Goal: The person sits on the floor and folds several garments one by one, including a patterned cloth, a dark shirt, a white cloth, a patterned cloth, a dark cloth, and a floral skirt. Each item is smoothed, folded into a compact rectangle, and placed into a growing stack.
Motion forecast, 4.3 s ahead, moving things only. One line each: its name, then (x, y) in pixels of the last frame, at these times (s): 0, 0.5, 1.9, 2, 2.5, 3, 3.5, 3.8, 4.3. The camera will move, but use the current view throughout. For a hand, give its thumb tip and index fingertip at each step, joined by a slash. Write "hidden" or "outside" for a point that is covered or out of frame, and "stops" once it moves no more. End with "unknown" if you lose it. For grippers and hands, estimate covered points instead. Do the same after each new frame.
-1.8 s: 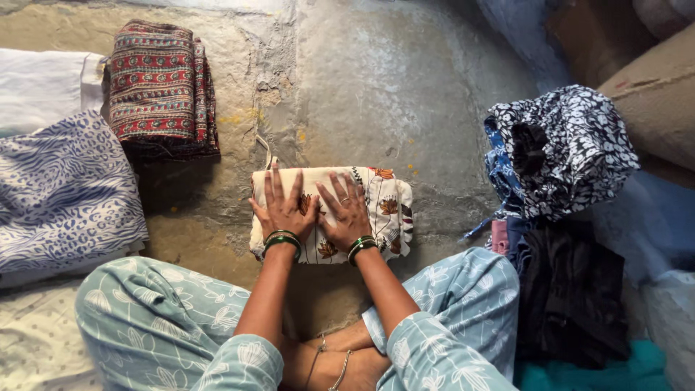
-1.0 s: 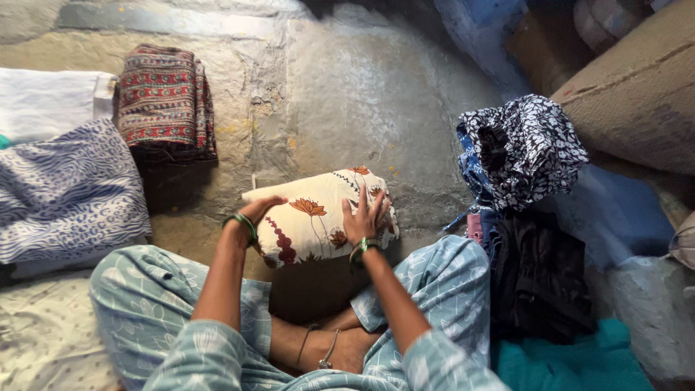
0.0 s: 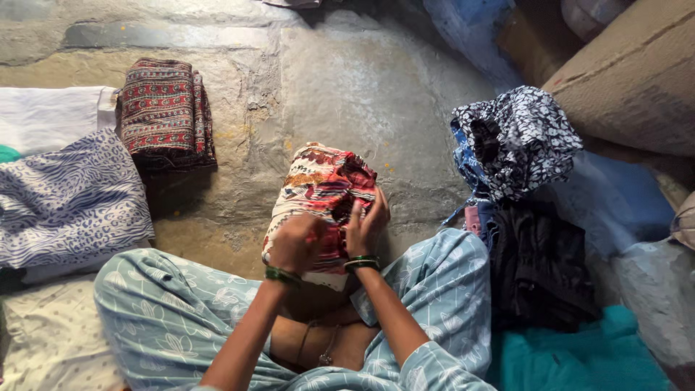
cream floral skirt with red striped hem: (323, 209) (326, 207) (313, 243) (310, 245) (320, 240) (307, 222) (314, 205) (319, 199) (325, 174)
left hand: (320, 234)/(320, 228) (330, 233)/(319, 206) (297, 227)/(286, 205) (294, 233)/(279, 211) (287, 223)/(247, 225) (241, 176)/(245, 166) (284, 207)/(237, 183) (286, 186)/(270, 170) (319, 216)/(328, 184)
right hand: (357, 204)/(374, 190) (286, 229)/(277, 220) (307, 213)/(308, 197) (303, 219)/(308, 197) (351, 219)/(378, 196) (362, 202)/(373, 177) (312, 248)/(309, 192) (332, 200)/(327, 172) (372, 174)/(377, 162)

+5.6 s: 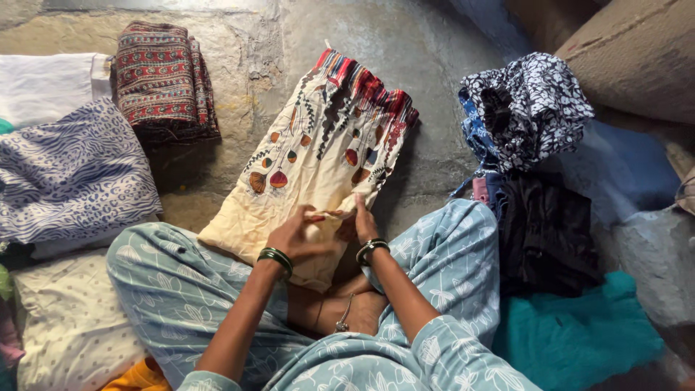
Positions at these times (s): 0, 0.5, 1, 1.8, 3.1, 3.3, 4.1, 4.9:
cream floral skirt with red striped hem: (313, 174) (313, 184) (309, 172) (250, 156) (261, 161) (263, 160) (259, 158) (266, 164)
left hand: (322, 242)/(308, 213) (271, 181)/(280, 162) (284, 198)/(283, 149) (110, 172)/(100, 159) (349, 251)/(343, 226) (352, 257)/(350, 230) (267, 232)/(269, 212) (203, 186)/(199, 153)
right hand: (361, 195)/(355, 204) (360, 133)/(355, 137) (358, 100)/(383, 97) (286, 85)/(308, 75) (396, 157)/(399, 148) (328, 131)/(351, 115) (304, 99)/(312, 80) (317, 67)/(318, 72)

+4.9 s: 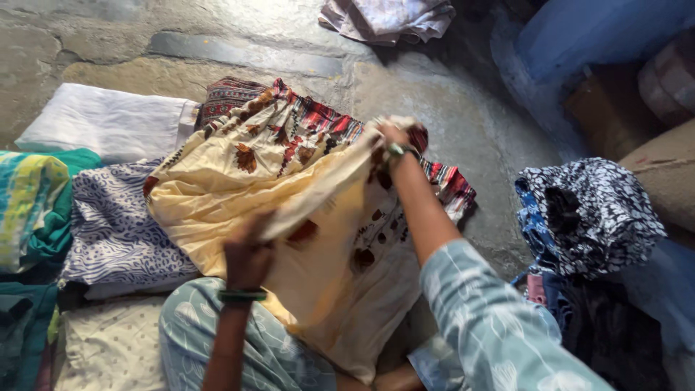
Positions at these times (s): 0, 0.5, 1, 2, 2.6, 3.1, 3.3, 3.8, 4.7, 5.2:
cream floral skirt with red striped hem: (320, 217) (307, 210) (320, 208) (301, 194) (337, 212) (371, 241) (369, 245) (392, 249) (363, 210) (381, 238)
left hand: (267, 242)/(272, 210) (165, 182)/(162, 173) (200, 192)/(153, 170) (190, 181)/(188, 186) (263, 222)/(259, 198) (398, 328)/(402, 295) (386, 343)/(396, 306) (384, 257)/(375, 237) (334, 197)/(354, 170) (288, 245)/(241, 218)
right hand: (377, 125)/(377, 129) (336, 137)/(350, 119) (340, 205)/(350, 174) (291, 135)/(257, 113) (359, 112)/(355, 105) (451, 198)/(444, 194) (448, 209)/(441, 202) (367, 215)/(363, 197) (378, 191)/(395, 165) (458, 247)/(502, 218)

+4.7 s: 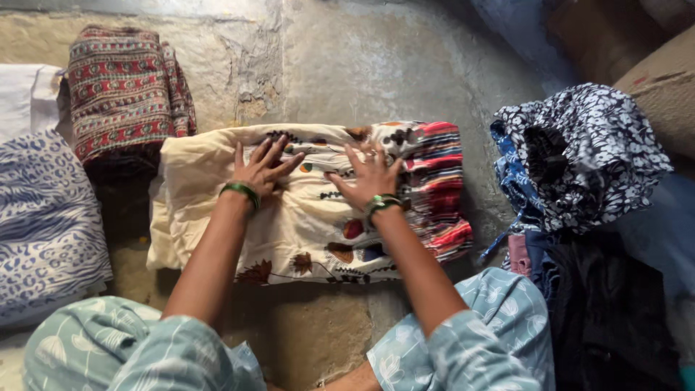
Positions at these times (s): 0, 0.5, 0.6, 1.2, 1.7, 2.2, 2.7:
cream floral skirt with red striped hem: (313, 204) (333, 236) (334, 233) (333, 237) (338, 234) (332, 243) (336, 239)
left hand: (281, 191)/(301, 155) (225, 257)/(160, 232) (229, 258)/(184, 239) (220, 258)/(170, 255) (210, 239)/(206, 251) (236, 262)/(228, 256) (231, 232)/(157, 235)
right hand: (330, 178)/(348, 144) (430, 234)/(478, 194) (431, 231)/(480, 202) (443, 237)/(467, 236) (460, 228)/(472, 233) (378, 282)/(394, 218) (312, 268)/(321, 218)

